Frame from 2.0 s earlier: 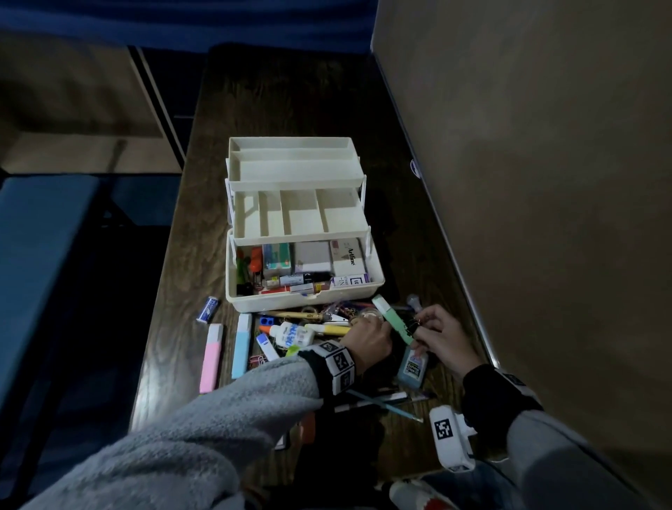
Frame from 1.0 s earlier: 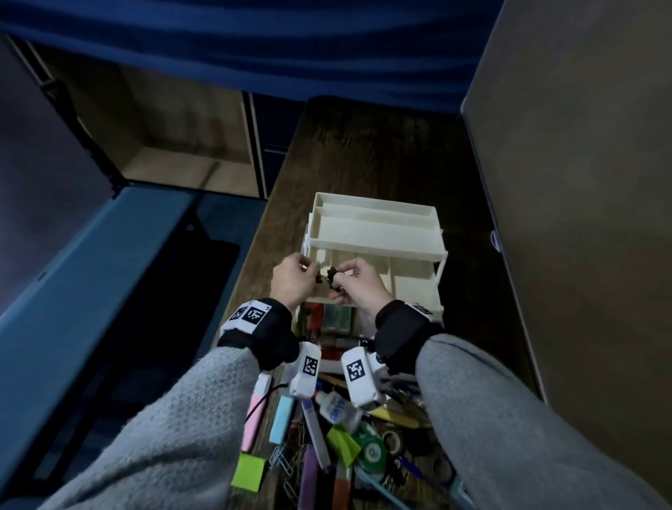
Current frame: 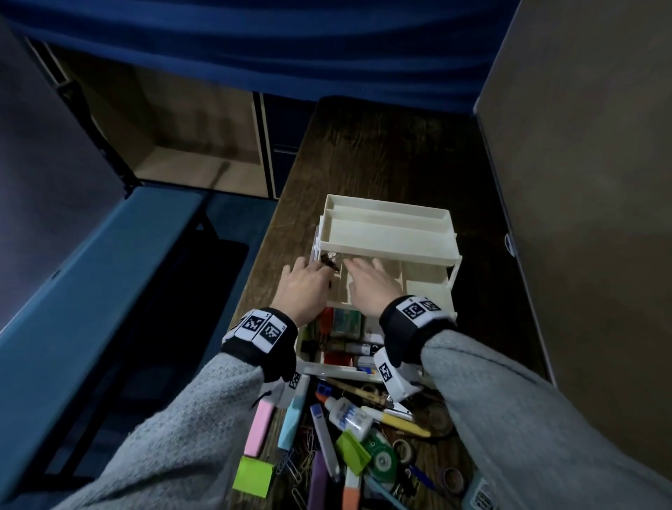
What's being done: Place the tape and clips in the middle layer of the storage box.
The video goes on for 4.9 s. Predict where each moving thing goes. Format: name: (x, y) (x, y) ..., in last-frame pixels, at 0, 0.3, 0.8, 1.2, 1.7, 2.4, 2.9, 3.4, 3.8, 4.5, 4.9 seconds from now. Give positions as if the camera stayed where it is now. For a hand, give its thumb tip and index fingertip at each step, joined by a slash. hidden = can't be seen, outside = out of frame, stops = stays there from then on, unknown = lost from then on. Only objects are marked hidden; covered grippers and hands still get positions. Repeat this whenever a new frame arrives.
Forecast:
left hand: (325, 280)/(331, 272) (325, 282)/(328, 277) (314, 271)/(311, 264) (333, 289)/(332, 289) (367, 373)/(366, 370) (368, 424)/(374, 401) (367, 423)/(366, 410) (403, 472)/(408, 451) (400, 466)/(402, 452) (410, 492)/(419, 469) (430, 471)/(427, 450)
right hand: (358, 286)/(344, 259) (357, 286)/(345, 276) (341, 266)/(332, 266) (365, 289)/(351, 289) (416, 434)/(400, 410) (408, 405)/(407, 407) (439, 420)/(443, 431) (491, 458)/(485, 476) (489, 444)/(480, 424) (489, 440)/(490, 422) (488, 461)/(505, 474)

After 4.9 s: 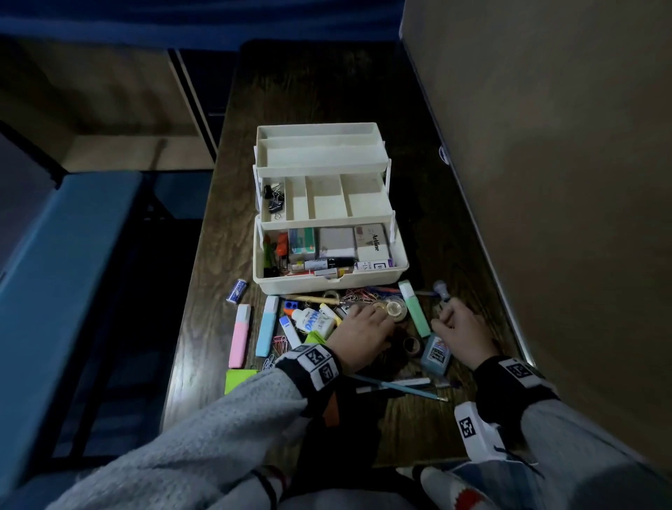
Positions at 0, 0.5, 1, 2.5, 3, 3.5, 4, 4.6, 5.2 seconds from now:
small bunch of black binder clips: hidden hidden hidden hidden hidden (370, 274) (273, 205) (276, 195) (275, 202)
white glue bottle with orange cap: (312, 321) (312, 321) (314, 338) (274, 313) (281, 314) stops
left hand: (390, 341)/(386, 328) (285, 303)/(299, 305) (295, 327)/(305, 320) (263, 313)/(251, 310) (321, 337)/(313, 334) (277, 223)/(284, 211) (265, 209)/(264, 199) (277, 207)/(280, 202) (280, 206)/(280, 194)
right hand: (435, 322)/(447, 325) (373, 314)/(370, 317) (332, 318)/(326, 323) (356, 298)/(369, 305) (374, 311)/(378, 323) (350, 279)/(357, 287) (274, 197)/(275, 193) (312, 210)/(296, 202) (361, 248)/(347, 246)

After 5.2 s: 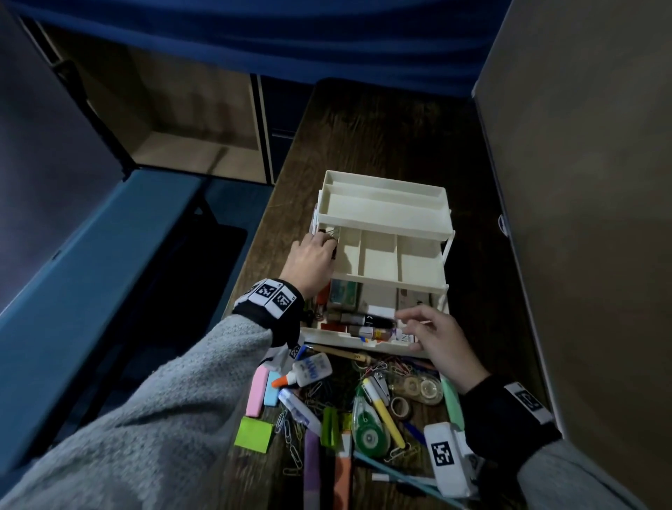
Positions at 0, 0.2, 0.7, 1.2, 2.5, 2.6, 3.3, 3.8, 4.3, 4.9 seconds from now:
white glue bottle with orange cap: (309, 370) (309, 370) (320, 370) (319, 368) (241, 383) (241, 380) (289, 351) (404, 315) (401, 295) (412, 296)
wooden pencil: (340, 352) (340, 352) (340, 354) (381, 366) (406, 370) stops
left hand: (332, 256)/(333, 243) (331, 254)/(334, 242) (324, 369)/(320, 360) (316, 378)/(313, 356) (239, 388)/(232, 383) (240, 388)/(230, 376) (297, 363)/(287, 327) (359, 323)/(346, 292) (312, 351)/(316, 337) (332, 387)/(332, 390)
right hand: (409, 321)/(395, 317) (404, 329)/(391, 328) (361, 363)/(348, 348) (402, 382)/(402, 377) (344, 393)/(336, 388) (333, 407)/(333, 399) (357, 374)/(349, 342) (414, 319)/(413, 312) (411, 302)/(412, 298) (483, 419)/(499, 410)

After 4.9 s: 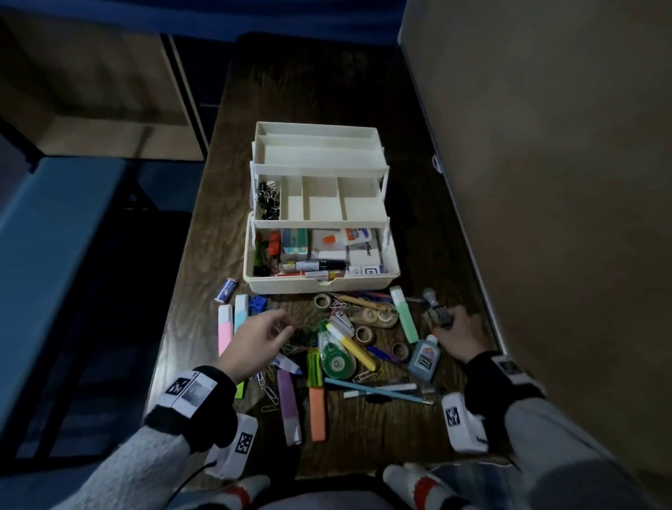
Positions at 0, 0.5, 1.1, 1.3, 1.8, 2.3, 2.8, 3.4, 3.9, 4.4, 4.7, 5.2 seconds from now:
blue glue bottle with orange cap: (424, 359) (438, 342) (368, 246) (361, 242) (359, 248) (363, 242) (367, 253) (377, 250) (374, 249) (364, 250) stops
left hand: (294, 326)/(295, 329) (334, 260)/(335, 257) (335, 239)/(329, 246) (333, 238)/(335, 240) (336, 255)/(341, 243) (338, 247)/(341, 238) (340, 247)/(350, 243) (380, 261)/(379, 263) (375, 258)/(369, 264) (293, 297)/(292, 303) (245, 329)/(246, 333) (235, 343)/(237, 347)
right hand: (433, 329)/(445, 319) (431, 339)/(445, 332) (380, 247)/(385, 236) (369, 251)/(376, 233) (358, 262)/(355, 259) (350, 262)/(352, 259) (402, 262)/(398, 251) (421, 305)/(410, 299) (421, 301)/(410, 299) (406, 322)/(395, 324) (391, 344)/(382, 346) (379, 351)/(372, 354)

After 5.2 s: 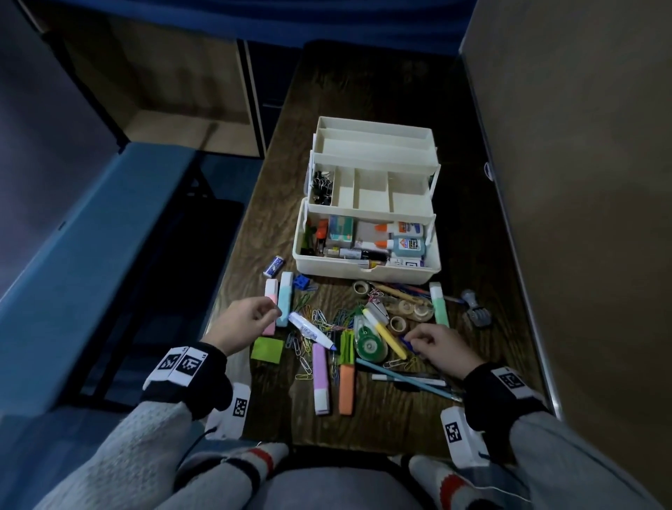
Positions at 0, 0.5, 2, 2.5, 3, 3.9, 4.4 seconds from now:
gray date stamp: (477, 311) (474, 304) hidden hidden (408, 253) stops
light blue pencil: (408, 381) (408, 381) (408, 381) (408, 381) (408, 381) (409, 361) (405, 361)
slim white pen: (408, 380) (408, 380) (408, 380) (408, 380) (408, 380) (415, 363) (413, 361)
left hand: (279, 310)/(280, 315) (300, 306)/(301, 312) (305, 290)/(309, 294) (298, 294)/(302, 300) (282, 297)/(286, 301) (277, 303)/(281, 305) (318, 323)/(326, 310)
right hand: (412, 341)/(404, 342) (471, 313)/(483, 298) (395, 245)/(389, 228) (397, 258)/(389, 254) (452, 335)/(438, 337) (433, 365)/(433, 351) (422, 362)/(422, 339)

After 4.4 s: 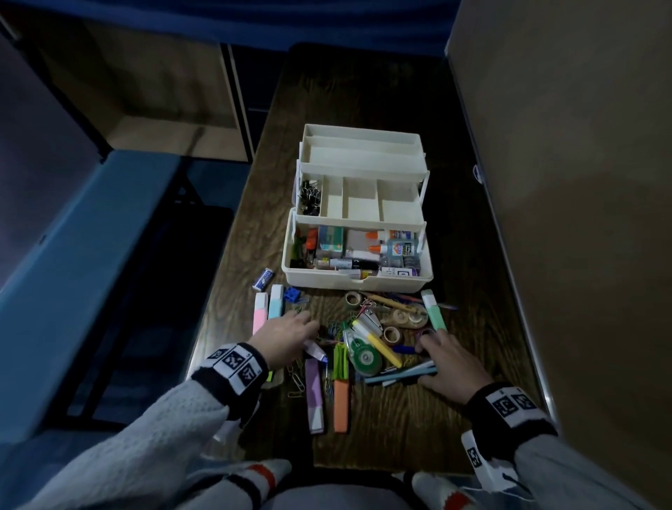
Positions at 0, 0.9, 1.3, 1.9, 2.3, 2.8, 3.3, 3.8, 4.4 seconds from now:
white and blue correction pen: (314, 349) (293, 219) (294, 228) (296, 242) (297, 251) (297, 251) (297, 251) (297, 251) hidden
small cream tape roll: (353, 299) (353, 299) (353, 299) (353, 299) (353, 299) (358, 302) (343, 300) (370, 221) (352, 210)
small tan tape roll: (392, 335) (392, 335) (392, 335) (392, 335) (392, 335) (392, 335) (394, 332) (396, 314) (357, 192)
left hand: (310, 338)/(318, 324) (301, 247)/(303, 237) (300, 248)/(300, 253) (313, 270)/(310, 272) (327, 322)/(323, 320) (348, 312)/(355, 301) (332, 315)/(338, 301) (366, 228)/(369, 224) (352, 222)/(353, 216)
right hand: (417, 373)/(416, 350) (423, 334)/(421, 330) (428, 339)/(425, 340) (412, 323)/(403, 321) (407, 321)/(393, 307) (425, 345)/(418, 333) (402, 336)/(395, 331) (409, 326)/(404, 323) (369, 197)/(361, 194)

